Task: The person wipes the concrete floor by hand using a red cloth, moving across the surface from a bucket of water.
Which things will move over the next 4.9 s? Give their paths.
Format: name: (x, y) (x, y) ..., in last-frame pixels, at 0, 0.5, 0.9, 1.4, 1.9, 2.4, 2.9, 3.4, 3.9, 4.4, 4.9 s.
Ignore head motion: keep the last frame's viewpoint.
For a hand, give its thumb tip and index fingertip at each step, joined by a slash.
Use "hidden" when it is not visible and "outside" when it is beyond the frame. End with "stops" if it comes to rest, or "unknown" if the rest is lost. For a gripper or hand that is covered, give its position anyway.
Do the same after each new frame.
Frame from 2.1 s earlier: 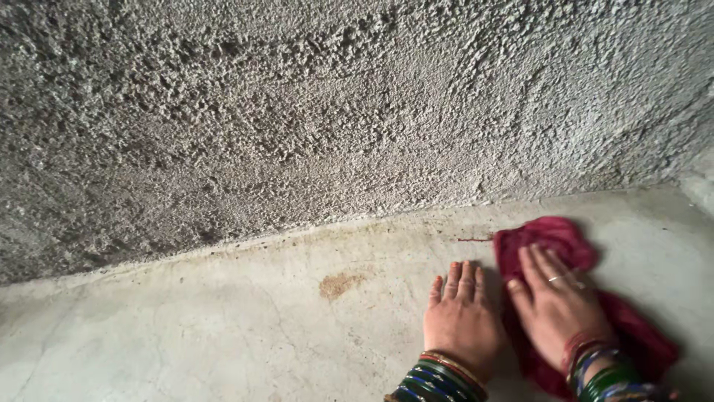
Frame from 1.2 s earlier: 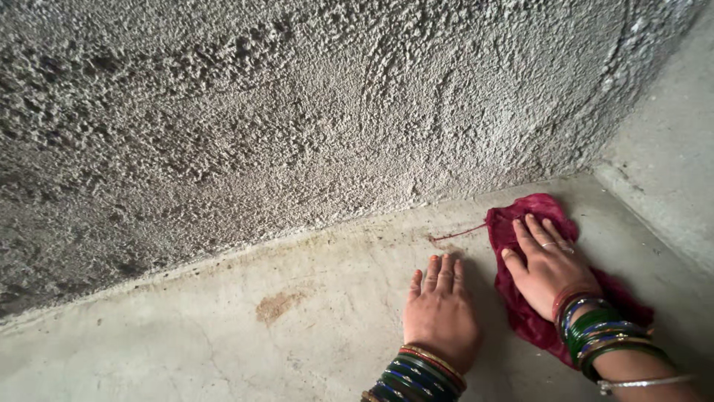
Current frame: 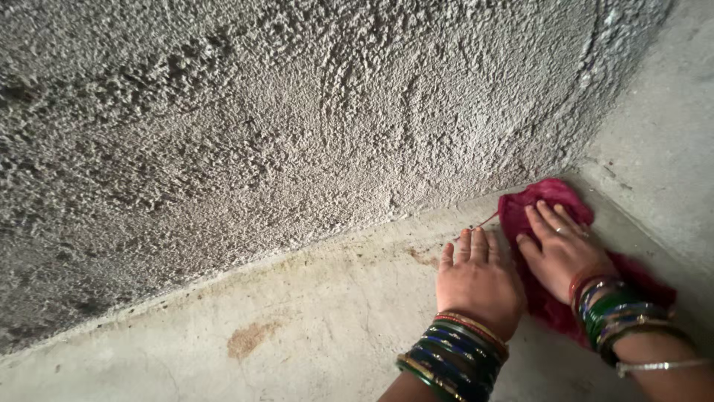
red cloth: (562, 252) (587, 241) (598, 257) (596, 276) (644, 306) (677, 346) (666, 331) outside outside outside (476, 399)
left hand: (510, 266)/(487, 225) (526, 285)/(508, 243) (533, 287)/(512, 243) (519, 343)/(494, 293) (604, 345)/(570, 276) (596, 366)/(562, 315) (621, 369)/(590, 313) outside/(578, 363) outside/(498, 352) outside/(400, 373) outside/(374, 365)
right hand: (521, 238)/(534, 203) (542, 221)/(566, 195) (552, 231)/(582, 209) (553, 247)/(584, 225) (586, 277)/(621, 249) (623, 304)/(665, 281) (612, 297)/(643, 266) (675, 334)/outside (567, 374)/(623, 346) outside/(501, 370) (423, 388)/(451, 334)

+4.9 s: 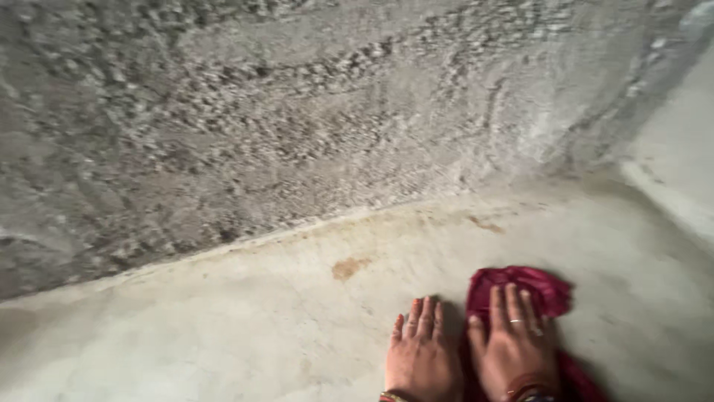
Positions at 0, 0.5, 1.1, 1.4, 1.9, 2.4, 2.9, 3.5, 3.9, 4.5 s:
red cloth: (519, 329) (444, 316) (373, 301) (379, 298) (312, 323) (332, 297) (364, 284) (259, 332) (296, 310) (317, 310)
left hand: (454, 343)/(435, 300) (398, 323)/(375, 294) (321, 333)/(299, 305) (323, 324)/(299, 292) (257, 350)/(231, 326) (283, 327)/(262, 305) (300, 310)/(279, 286) (209, 346)/(191, 321) (245, 313)/(228, 290) (264, 307)/(246, 282)
right hand: (474, 319)/(499, 281) (402, 321)/(423, 281) (340, 316)/(352, 277) (343, 312)/(359, 272) (272, 341)/(281, 293) (299, 315)/(311, 274) (331, 288)/(348, 253) (217, 340)/(219, 300) (256, 311)/(260, 273) (280, 319)/(286, 272)

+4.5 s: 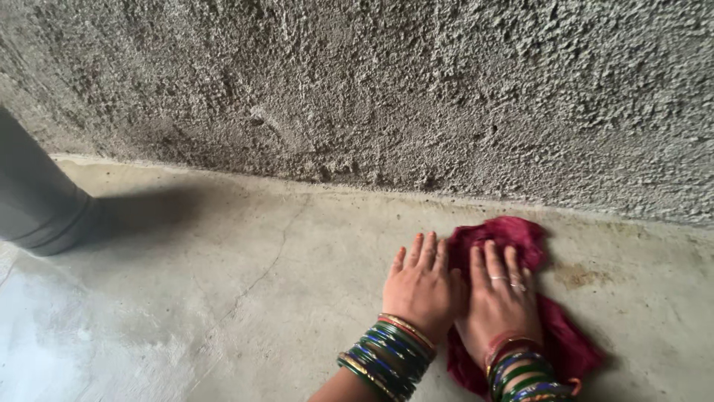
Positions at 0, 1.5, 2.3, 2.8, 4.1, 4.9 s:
red cloth: (508, 299) outside outside outside outside (582, 343)
left hand: (458, 273)/(439, 238) (654, 344)/(629, 293) outside outside outside (512, 340)/(508, 294)
right hand: (459, 290)/(480, 244) (662, 358)/(699, 327) outside outside outside (526, 338)/(558, 301)

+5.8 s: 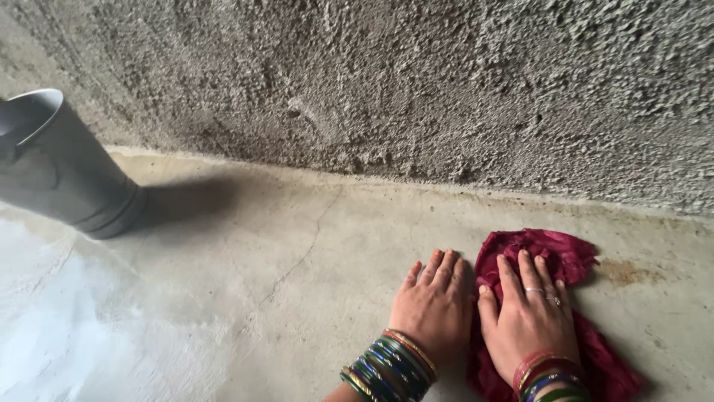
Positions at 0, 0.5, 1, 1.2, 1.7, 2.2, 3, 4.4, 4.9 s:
red cloth: (535, 310) (530, 307) (518, 304) (466, 293) (439, 284) (363, 276) (349, 280) (281, 288) (302, 272)
left hand: (469, 298)/(460, 256) (438, 291)/(417, 253) (423, 291)/(407, 254) (390, 285)/(377, 251) (363, 280)/(350, 248) (308, 267)/(297, 243) (303, 272)/(291, 247) (231, 308)/(213, 285) (244, 284)/(229, 260)
right hand: (483, 289)/(505, 255) (480, 286)/(504, 252) (467, 277)/(494, 246) (420, 272)/(444, 241) (399, 264)/(423, 233) (321, 267)/(336, 233) (314, 268)/(324, 244) (239, 293)/(246, 257) (260, 270)/(276, 236)

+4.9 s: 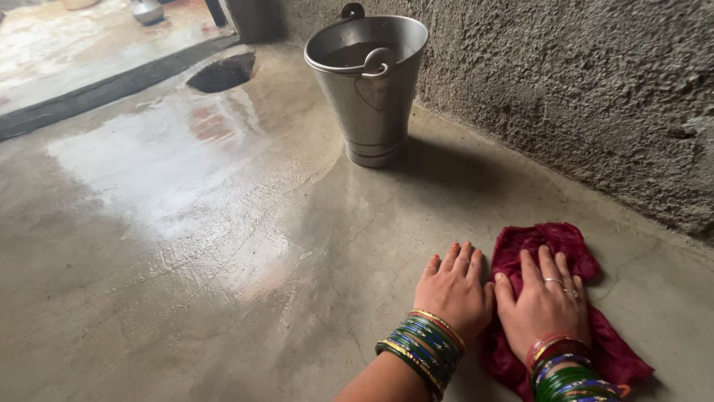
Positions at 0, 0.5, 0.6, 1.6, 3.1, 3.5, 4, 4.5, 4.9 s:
red cloth: (549, 305) (451, 266) (449, 263) (545, 230) (404, 223) (404, 219) (401, 214) (404, 225) (406, 216)
left hand: (490, 284)/(474, 248) (401, 247)/(388, 219) (397, 245)/(382, 217) (488, 211)/(476, 191) (357, 215)/(348, 193) (368, 218)/(362, 189) (365, 225)/(363, 189) (371, 226)/(366, 195) (366, 213)/(360, 185)
right hand: (500, 275)/(528, 248) (409, 248)/(425, 217) (407, 247)/(424, 217) (501, 207)/(525, 184) (365, 210)/(379, 184) (370, 211)/(378, 187) (372, 213)/(380, 187) (376, 220)/(382, 197) (375, 213)/(383, 186)

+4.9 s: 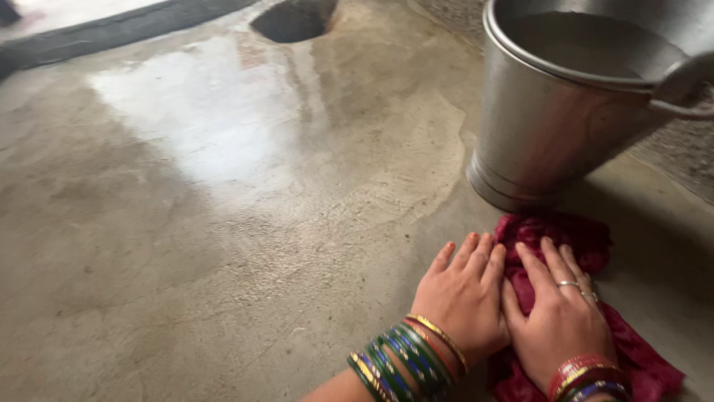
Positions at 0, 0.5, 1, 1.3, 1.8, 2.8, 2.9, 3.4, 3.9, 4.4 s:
red cloth: (560, 306) (459, 259) (357, 252) (385, 236) (395, 256) (217, 287) (215, 292) (215, 325) (213, 342) (176, 395)
left hand: (504, 292)/(496, 242) (400, 259)/(387, 226) (303, 287)/(285, 252) (336, 261)/(321, 232) (344, 263)/(327, 233) (159, 342)/(121, 309) (152, 343)/(116, 315) (161, 387)/(111, 375) outside outside
right hand: (507, 284)/(523, 245) (406, 252)/(421, 211) (312, 272)/(315, 226) (352, 251)/(361, 212) (353, 255)/(364, 220) (161, 317)/(166, 268) (153, 323)/(160, 272) (158, 370)/(151, 316) (152, 395)/(146, 334) outside

